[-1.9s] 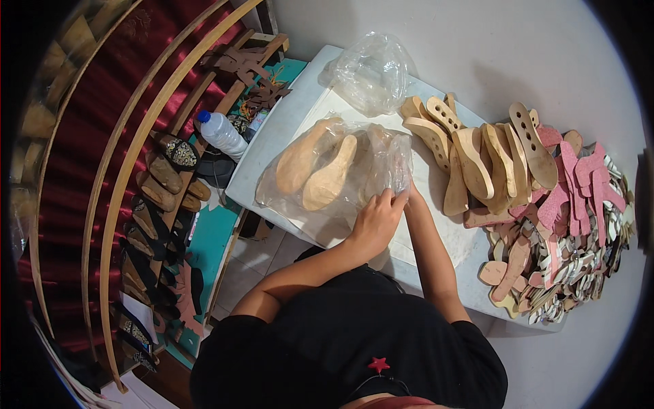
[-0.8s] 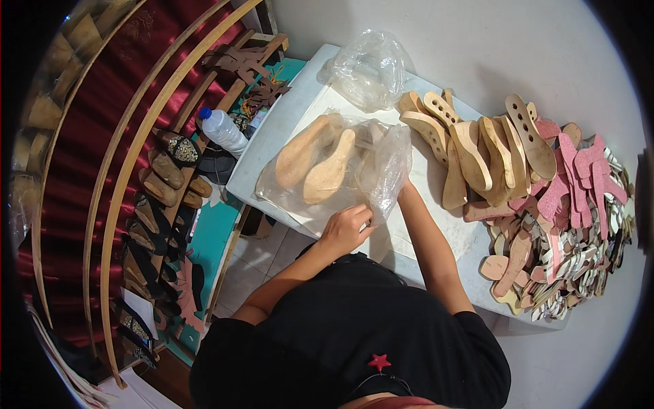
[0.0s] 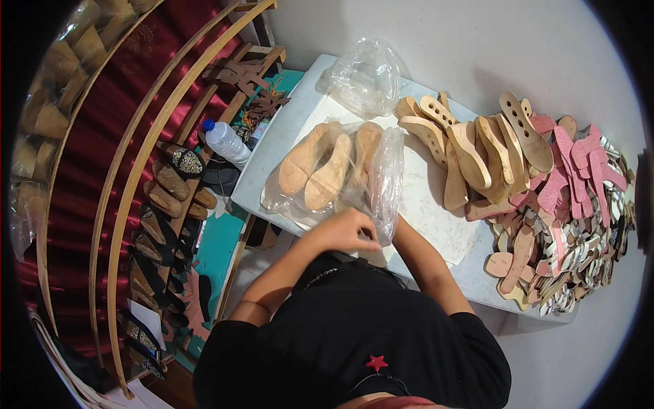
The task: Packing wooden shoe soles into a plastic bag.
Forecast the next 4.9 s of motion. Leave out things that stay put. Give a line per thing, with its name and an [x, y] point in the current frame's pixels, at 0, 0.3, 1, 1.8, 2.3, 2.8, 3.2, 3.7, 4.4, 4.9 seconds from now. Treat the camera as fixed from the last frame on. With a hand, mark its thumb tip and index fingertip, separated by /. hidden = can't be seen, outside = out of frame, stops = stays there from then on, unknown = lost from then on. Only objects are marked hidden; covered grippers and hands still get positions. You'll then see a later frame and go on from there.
large clear plastic bag: [335, 179] [341, 177] [341, 176] [340, 177] [341, 176] [354, 179] [352, 183] [359, 186] [373, 196] [396, 209]
left hand: [375, 240]/[373, 233] [360, 155]/[356, 154] [413, 151]/[410, 147] [379, 211]/[374, 190] [363, 240]/[337, 217] [343, 240]/[333, 246] [365, 257]/[354, 248] [349, 259]/[339, 254] [365, 274]/[355, 273] [396, 298]/[392, 302]
right hand: [366, 163]/[355, 164] [370, 165]/[362, 164] [391, 173]/[392, 171] [412, 158]/[423, 144] [407, 164]/[408, 154] [434, 163]/[437, 162] [426, 172]/[422, 153] [445, 157]/[446, 150] [456, 164]/[460, 161] [477, 174]/[480, 166]

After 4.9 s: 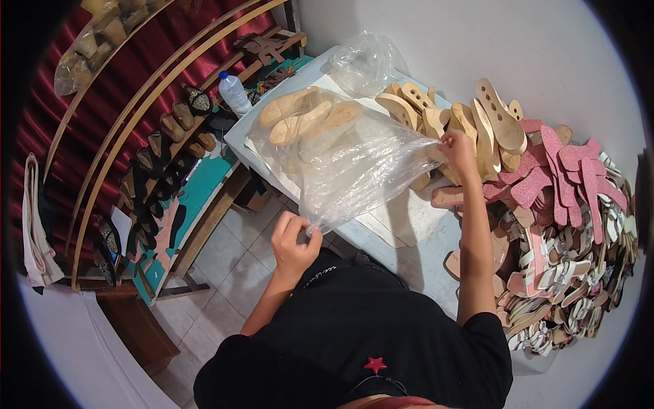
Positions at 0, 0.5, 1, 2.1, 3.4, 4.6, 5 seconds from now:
large clear plastic bag: [342, 153] [344, 156] [340, 147] [330, 132] stops
wooden wedge sole with holes: [501, 117] [501, 117] [501, 117] [515, 101] [410, 118] [391, 149] [397, 153]
wooden wedge sole with holes: [484, 139] [484, 139] [484, 139] [484, 139] [500, 119] [370, 141] [365, 130]
left hand: [315, 226]/[308, 227] [317, 211]/[311, 208] [353, 167]/[362, 143] [386, 193]/[404, 175] [382, 120]/[396, 119] [365, 106]/[389, 119] [350, 111]/[371, 120]
right hand: [440, 149]/[445, 142] [452, 144]/[459, 148] [452, 155]/[459, 153] [531, 134]/[538, 138] [498, 143]/[510, 148] [431, 143]/[434, 111] [416, 140]/[423, 114]

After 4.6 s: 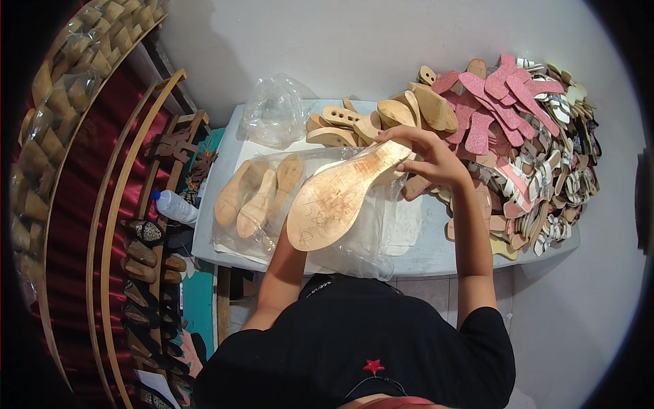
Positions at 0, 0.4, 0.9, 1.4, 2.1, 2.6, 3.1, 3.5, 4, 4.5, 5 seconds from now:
large clear plastic bag: [296, 208] [296, 208] [296, 208] [296, 208] [316, 205] [306, 207] [310, 211] [305, 211] stops
wooden wedge sole with holes: [358, 186] [363, 185] [393, 220] [402, 221] [407, 261] [389, 244] [374, 237] [316, 220] [311, 219] [305, 223] [304, 225]
wooden wedge sole with holes: [342, 194] [327, 185] [341, 180] [406, 164] [402, 224] [381, 208] [347, 186] [317, 193] [316, 184] [314, 187] [314, 190]
left hand: [316, 163]/[342, 161] [302, 173]/[326, 172] [327, 175]/[348, 182] [358, 166]/[375, 169] [381, 205]/[365, 190] [339, 174]/[332, 171] [391, 190]/[384, 187] [392, 195]/[384, 189] [383, 187]/[375, 182] [377, 178]/[372, 176] [386, 185]/[380, 186]
right hand: [399, 167]/[387, 138] [385, 173]/[377, 144] [394, 194]/[369, 166] [443, 205]/[410, 192] [426, 225]/[403, 233] [403, 203]/[381, 217] [377, 189]/[359, 201] [341, 200]/[329, 207] [328, 215]/[320, 216] [319, 204]/[316, 201] [330, 200]/[329, 193]

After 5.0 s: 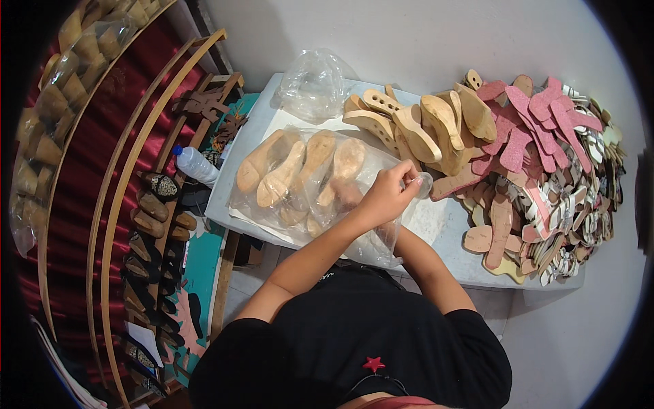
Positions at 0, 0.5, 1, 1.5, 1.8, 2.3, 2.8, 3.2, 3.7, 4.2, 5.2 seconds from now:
large clear plastic bag: [327, 189] [335, 191] [343, 195] [343, 195] [343, 195] [343, 195] [343, 195] [343, 195] [343, 195] [339, 196] [336, 195]
wooden wedge sole with holes: [417, 133] [417, 133] [412, 131] [409, 129] [403, 119] [440, 120] [442, 138] [441, 160] [453, 189] [455, 240] [403, 226]
wooden wedge sole with holes: [441, 126] [441, 126] [440, 123] [465, 128] [482, 124] [483, 105] [481, 120] [483, 140] [495, 170] [486, 227] [398, 191]
left hand: [420, 181]/[413, 180] [424, 189]/[424, 190] [419, 126]/[411, 131] [425, 133]/[417, 142] [399, 121]/[401, 131] [438, 155]/[429, 122] [444, 169]/[434, 134] [446, 185]/[438, 147] [454, 213]/[451, 174] [447, 255]/[441, 213] [408, 225]/[407, 217]
right hand: [357, 184]/[357, 177] [437, 177]/[440, 176] [437, 144]/[457, 136] [472, 146]/[471, 141] [486, 148]/[486, 138] [481, 121]/[488, 114] [493, 141]/[485, 126] [499, 156]/[473, 138] [516, 180]/[484, 160] [504, 235]/[481, 219] [409, 180]/[387, 196]

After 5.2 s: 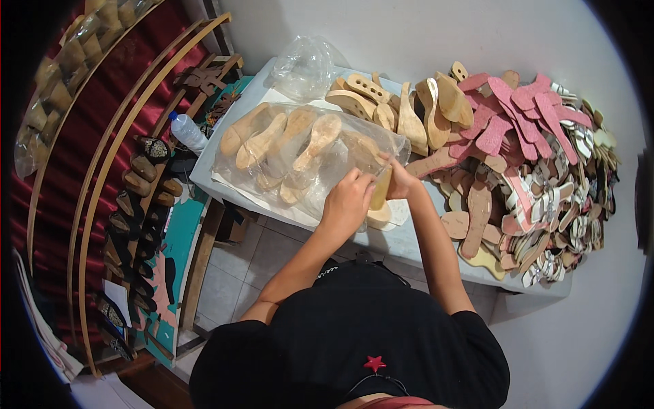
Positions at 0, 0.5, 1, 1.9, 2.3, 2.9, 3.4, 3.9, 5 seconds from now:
wooden wedge sole with holes: [374, 199] [338, 175] [330, 181] [324, 180] [323, 181] [323, 182] [322, 183] [322, 186] [332, 184]
wooden wedge sole with holes: [370, 162] [348, 150] [350, 151] [353, 153] [351, 148] [348, 151] [347, 151] [343, 152] [356, 147]
left hand: [371, 187]/[371, 180] [382, 184]/[383, 175] [383, 191]/[387, 181] [386, 179]/[382, 177] [382, 167]/[376, 164] [393, 170]/[388, 166] [390, 171]/[388, 166] [403, 175]/[402, 166] [422, 172]/[420, 157]
right hand: [382, 152]/[361, 169] [352, 158]/[335, 163] [351, 171]/[336, 174] [363, 179]/[352, 178] [362, 171]/[353, 169] [359, 183]/[353, 180] [360, 179]/[356, 175] [370, 158]/[369, 156] [440, 105]/[466, 101]

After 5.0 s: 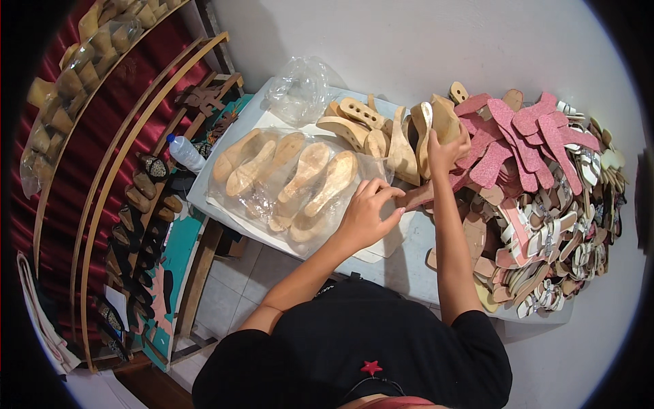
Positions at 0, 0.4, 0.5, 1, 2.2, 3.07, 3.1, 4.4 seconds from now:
wooden wedge sole with holes: [446, 122] [462, 116] [465, 115] [371, 143] [383, 185] [300, 198] [300, 195] [384, 179]
wooden wedge sole with holes: [402, 150] [402, 150] [402, 150] [402, 150] [441, 136] [371, 167] [370, 169] [407, 223]
left hand: [400, 212]/[400, 195] [413, 186]/[412, 172] [411, 174]/[407, 159] [366, 140]/[367, 133] [384, 178]/[354, 151] [363, 197]/[336, 157] [364, 198]/[339, 157] [400, 188]/[387, 171]
right hand: [433, 132]/[461, 127] [446, 129]/[463, 119] [451, 136]/[464, 127] [407, 161]/[406, 146] [442, 145]/[465, 128] [393, 195]/[411, 159] [394, 197]/[411, 161] [436, 213]/[403, 196]

